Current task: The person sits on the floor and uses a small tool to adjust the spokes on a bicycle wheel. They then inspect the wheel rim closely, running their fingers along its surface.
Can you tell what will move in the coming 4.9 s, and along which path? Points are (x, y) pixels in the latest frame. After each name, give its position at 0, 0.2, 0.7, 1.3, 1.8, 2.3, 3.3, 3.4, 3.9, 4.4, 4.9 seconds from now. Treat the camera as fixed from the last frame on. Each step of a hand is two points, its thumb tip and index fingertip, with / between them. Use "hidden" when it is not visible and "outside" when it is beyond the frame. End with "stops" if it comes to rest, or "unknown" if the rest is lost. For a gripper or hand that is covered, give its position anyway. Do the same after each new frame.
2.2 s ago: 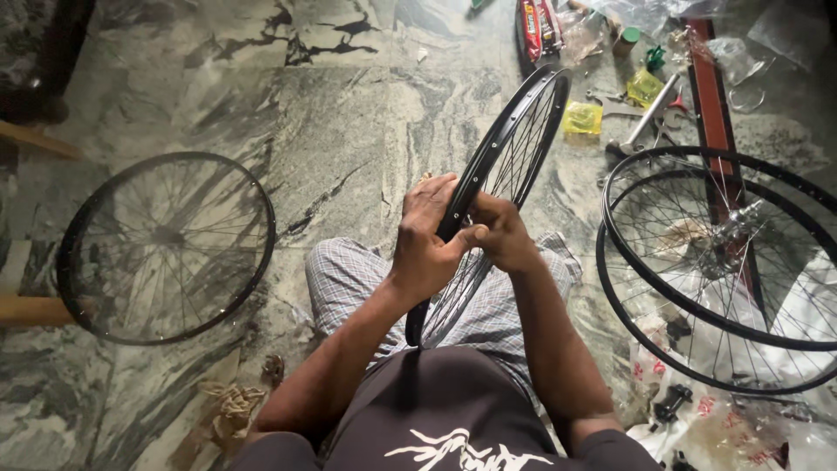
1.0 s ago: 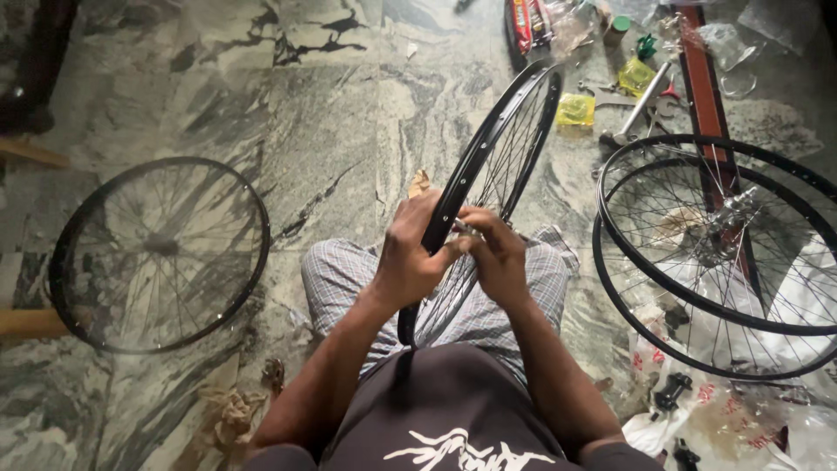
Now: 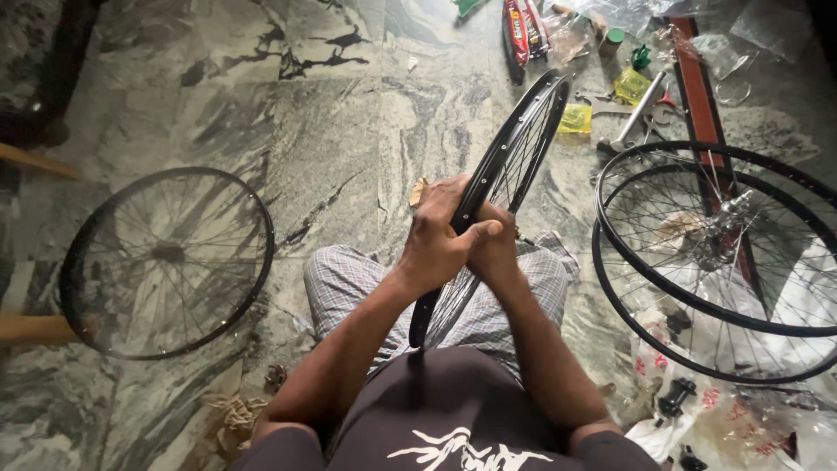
left hand: (496, 228)/(474, 181) (490, 228)/(471, 185) (490, 235)/(471, 198) (484, 235)/(454, 177) (493, 244)/(470, 187) (493, 243)/(471, 183) (480, 238)/(459, 199) (472, 244)/(453, 207) (485, 232)/(461, 176) (491, 241)/(470, 186) (494, 241)/(470, 184)
right hand: (455, 213)/(464, 204) (472, 235)/(453, 225) (468, 222)/(477, 229) (475, 221)/(454, 207) (456, 213)/(466, 213) (467, 230)/(474, 220) (452, 230)/(465, 231) (470, 233)/(477, 228) (477, 214)/(464, 196) (466, 225)/(479, 232) (452, 228)/(461, 226)

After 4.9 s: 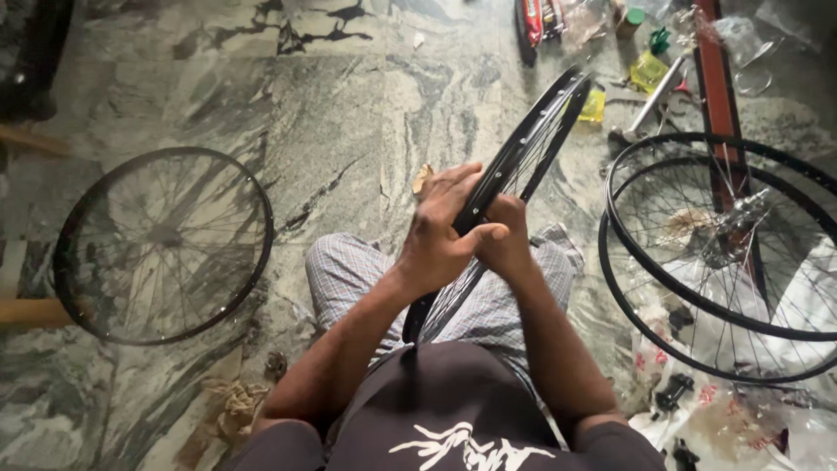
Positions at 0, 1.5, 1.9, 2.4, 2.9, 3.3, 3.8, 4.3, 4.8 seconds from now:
left hand: (509, 236)/(484, 176) (488, 240)/(469, 188) (496, 234)/(476, 185) (494, 218)/(476, 201) (480, 240)/(466, 192) (491, 228)/(475, 184) (498, 234)/(481, 189) (507, 240)/(479, 184) (511, 232)/(487, 180)
right hand: (462, 219)/(471, 218) (468, 240)/(468, 207) (465, 229)/(472, 205) (466, 228)/(479, 221) (471, 220)/(471, 206) (467, 228)/(474, 208) (479, 223)/(480, 208) (503, 239)/(467, 217) (489, 219)/(490, 207)

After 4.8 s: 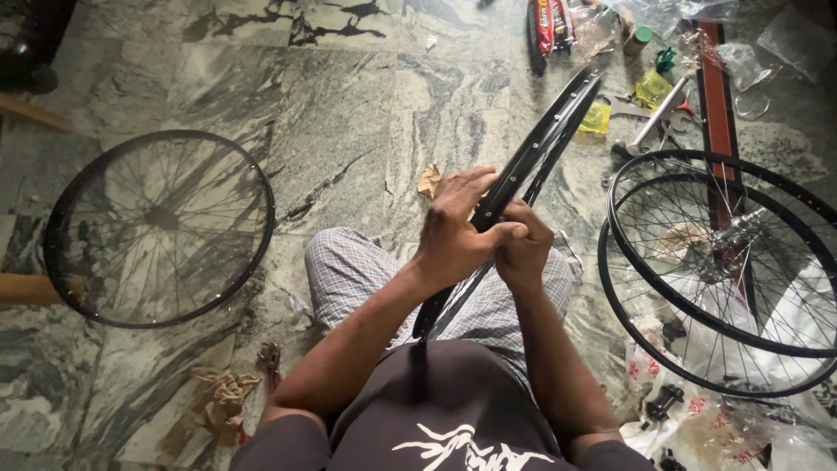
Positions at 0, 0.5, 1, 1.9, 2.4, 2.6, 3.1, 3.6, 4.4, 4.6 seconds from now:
black spoked bicycle wheel: (509, 204) (532, 206) (525, 203) (515, 202) (511, 199) (503, 215) (508, 203) stops
left hand: (521, 232)/(499, 178) (559, 237)/(533, 175) (547, 225)/(524, 168) (543, 213)/(512, 161) (519, 217)/(498, 175) (507, 254)/(490, 217) (516, 254)/(483, 196) (520, 245)/(493, 186) (530, 247)/(506, 193) (522, 246)/(499, 194)
right hand: (497, 218)/(499, 206) (543, 211)/(523, 210) (534, 222)/(515, 206) (515, 199)/(508, 201) (495, 215)/(496, 207) (510, 232)/(514, 224) (512, 226)/(500, 213) (495, 235)/(498, 217) (498, 222)/(511, 232) (498, 233)/(505, 235)

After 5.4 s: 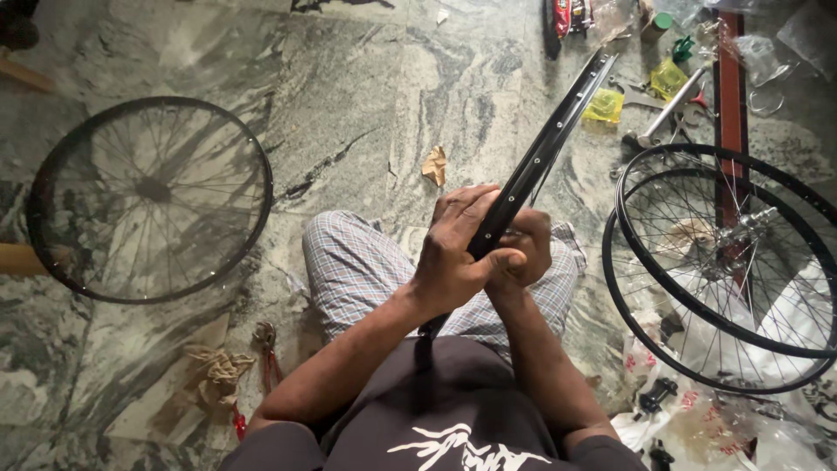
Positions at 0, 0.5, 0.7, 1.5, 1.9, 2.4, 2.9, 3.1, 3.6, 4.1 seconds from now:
black spoked bicycle wheel: (517, 199) (514, 194) (506, 200) (510, 192) (511, 200) (517, 195) (517, 199) (510, 203) (502, 208) (510, 200)
left hand: (523, 261)/(499, 194) (503, 255)/(488, 206) (505, 228)/(493, 181) (518, 236)/(500, 191) (522, 246)/(503, 188) (522, 252)/(502, 184) (519, 250)/(502, 191) (505, 250)/(490, 201) (501, 259)/(481, 194) (514, 260)/(501, 191)
right hand: (484, 236)/(501, 243) (486, 255)/(493, 241) (488, 242)/(493, 246) (492, 237)/(483, 214) (486, 229)/(486, 230) (464, 239)/(469, 227) (480, 228)/(490, 237) (474, 236)/(484, 238) (486, 231)/(477, 219) (482, 234)/(495, 215)

